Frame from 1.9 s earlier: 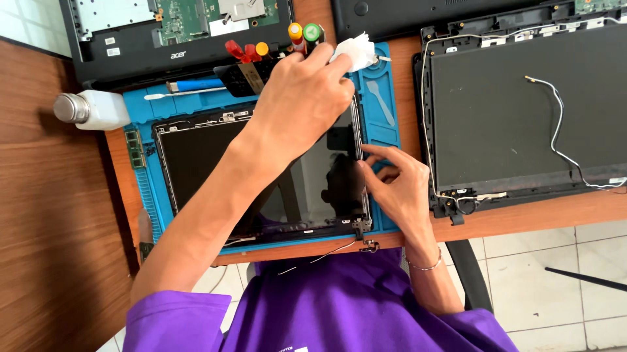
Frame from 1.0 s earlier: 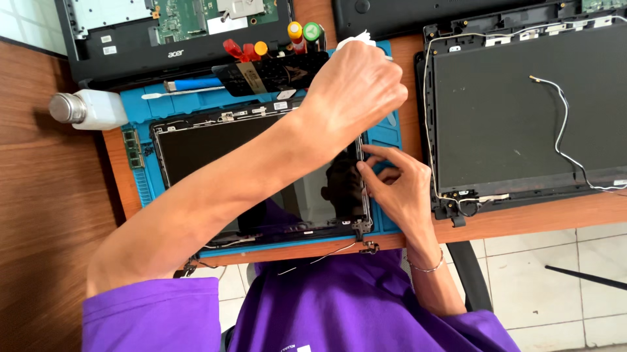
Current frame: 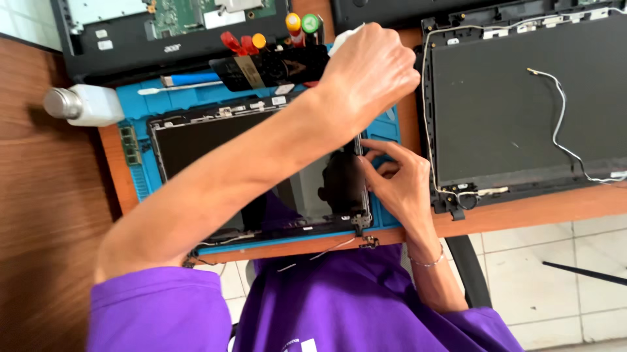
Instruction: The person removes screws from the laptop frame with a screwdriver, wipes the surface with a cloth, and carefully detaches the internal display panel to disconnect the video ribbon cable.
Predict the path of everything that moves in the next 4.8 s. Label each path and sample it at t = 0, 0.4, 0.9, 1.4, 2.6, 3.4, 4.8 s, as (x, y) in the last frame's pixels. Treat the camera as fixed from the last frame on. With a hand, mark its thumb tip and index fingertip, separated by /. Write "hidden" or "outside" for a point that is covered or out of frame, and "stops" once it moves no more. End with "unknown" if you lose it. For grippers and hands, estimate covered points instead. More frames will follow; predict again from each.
left hand: (367, 85)/(366, 92) (377, 83)/(372, 90) (370, 85)/(370, 89) (362, 83)/(365, 86) (364, 80)/(369, 86) (371, 86)/(371, 92) (352, 84)/(354, 81)

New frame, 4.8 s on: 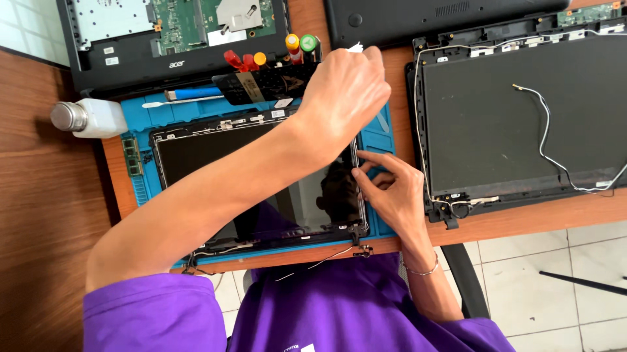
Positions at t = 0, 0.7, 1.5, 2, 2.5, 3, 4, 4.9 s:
yellow-green screwdriver: hidden hidden hidden hidden (289, 126) (133, 175) (146, 199) (146, 208)
left hand: (343, 96)/(344, 94) (338, 98)/(338, 94) (317, 96)/(315, 95) (312, 97)/(310, 95) (280, 127)/(266, 126) (128, 179)/(122, 178) (140, 205)/(152, 203) (142, 214)/(147, 214)

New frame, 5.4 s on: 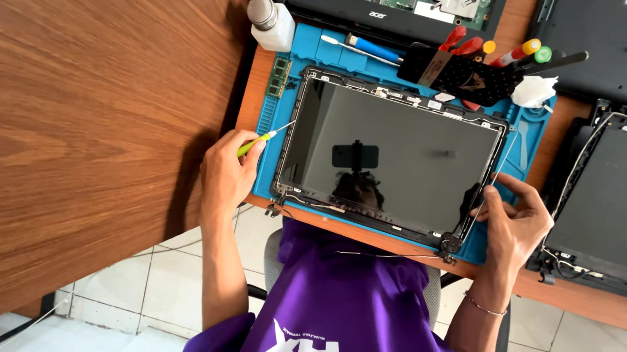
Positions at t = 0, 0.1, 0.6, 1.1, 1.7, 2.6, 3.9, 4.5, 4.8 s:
yellow-green screwdriver: (266, 137) (265, 136) (261, 139) (264, 139) (265, 140) (264, 136) (264, 139) (267, 145) (257, 145)
metal hinge with long thin bracket: (486, 191) (486, 191) (487, 191) (486, 192) (487, 191) (488, 190) (487, 191) (471, 184) (465, 184)
left hand: (262, 140)/(255, 138) (261, 140)/(254, 138) (256, 143)/(250, 141) (260, 143)/(254, 141) (261, 144)/(254, 142) (260, 147)/(265, 122) (260, 141)/(256, 147) (263, 151)/(271, 130) (260, 149)/(259, 137)
right hand: (488, 187)/(498, 178) (488, 186)/(498, 177) (490, 187)/(499, 178) (489, 186)/(499, 177) (489, 186)/(499, 177) (489, 184)/(499, 175) (490, 187)/(499, 178) (472, 178)/(481, 164) (453, 168)/(465, 150)

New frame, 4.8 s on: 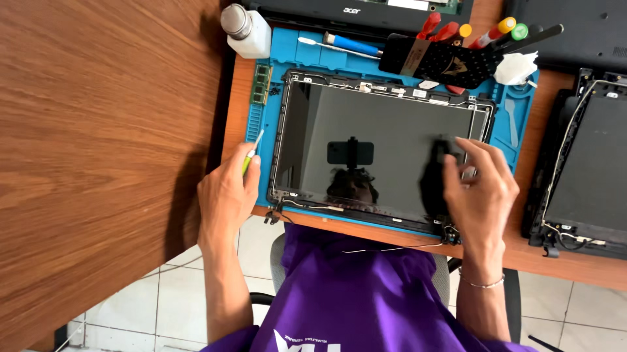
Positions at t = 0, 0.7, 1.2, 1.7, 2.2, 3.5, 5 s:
yellow-green screwdriver: (251, 154) (239, 142) (248, 135) (249, 124) (257, 128) (252, 143) (261, 149)
glossy laptop display assembly: (378, 154) (378, 154) (378, 154) (382, 150) (382, 152) (377, 166) (373, 166)
left hand: (255, 157)/(252, 146) (248, 144)/(244, 138) (256, 135)/(252, 132) (257, 128)/(251, 125) (268, 130)/(264, 127) (263, 141)/(262, 144) (275, 147)/(269, 145)
right hand: (448, 156)/(459, 137) (289, 122)/(284, 106) (272, 131)/(273, 126) (338, 88)/(342, 81) (346, 89)/(351, 81) (341, 97)/(348, 93) (474, 145)/(496, 127)

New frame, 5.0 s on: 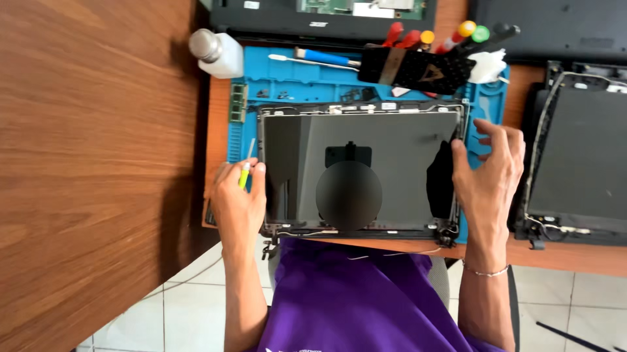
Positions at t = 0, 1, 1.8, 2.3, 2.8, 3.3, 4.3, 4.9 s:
yellow-green screwdriver: (246, 168) (264, 163) (328, 139) (266, 137) (242, 134) (219, 68) outside outside
metal hinge with long thin bracket: (456, 176) (461, 175) (385, 170) (367, 159) (348, 143) (339, 73) outside outside
left hand: (259, 165)/(255, 163) (278, 156)/(277, 153) (353, 145)/(350, 146) (295, 138)/(297, 143) (266, 130)/(269, 129) (244, 61)/(242, 60) outside outside
right hand: (455, 143)/(474, 124) (466, 164)/(469, 155) (402, 185)/(399, 170) (415, 192)/(418, 166) (412, 166)/(412, 146) (417, 88)/(424, 54) (414, 2)/outside outside

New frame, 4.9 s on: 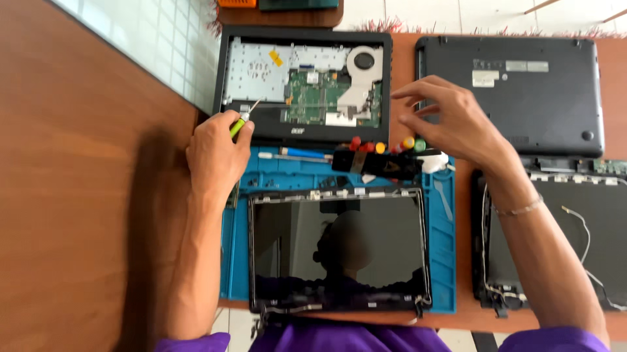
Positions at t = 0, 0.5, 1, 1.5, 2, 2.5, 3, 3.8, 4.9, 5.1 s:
yellow-green screwdriver: (243, 119) (241, 245) (227, 258) (223, 241) (223, 234) (280, 254) (396, 321) (393, 331) (399, 323) (401, 319)
glossy laptop display assembly: (338, 250) (340, 264) (337, 258) (339, 250) (340, 246) stops
left hand: (249, 122)/(241, 125) (248, 247)/(246, 258) (236, 258)/(243, 252) (232, 243)/(242, 236) (232, 233)/(242, 227) (288, 253)/(289, 252) (407, 346)/(397, 320) (398, 328)/(403, 326) (409, 315)/(412, 313) (413, 309)/(414, 308)
right hand: (400, 115)/(394, 96) (416, 252)/(417, 226) (419, 259)/(433, 234) (427, 262)/(440, 237) (432, 261)/(438, 235) (431, 285)/(433, 267) (427, 319)/(426, 302) (425, 319)/(426, 306) stops

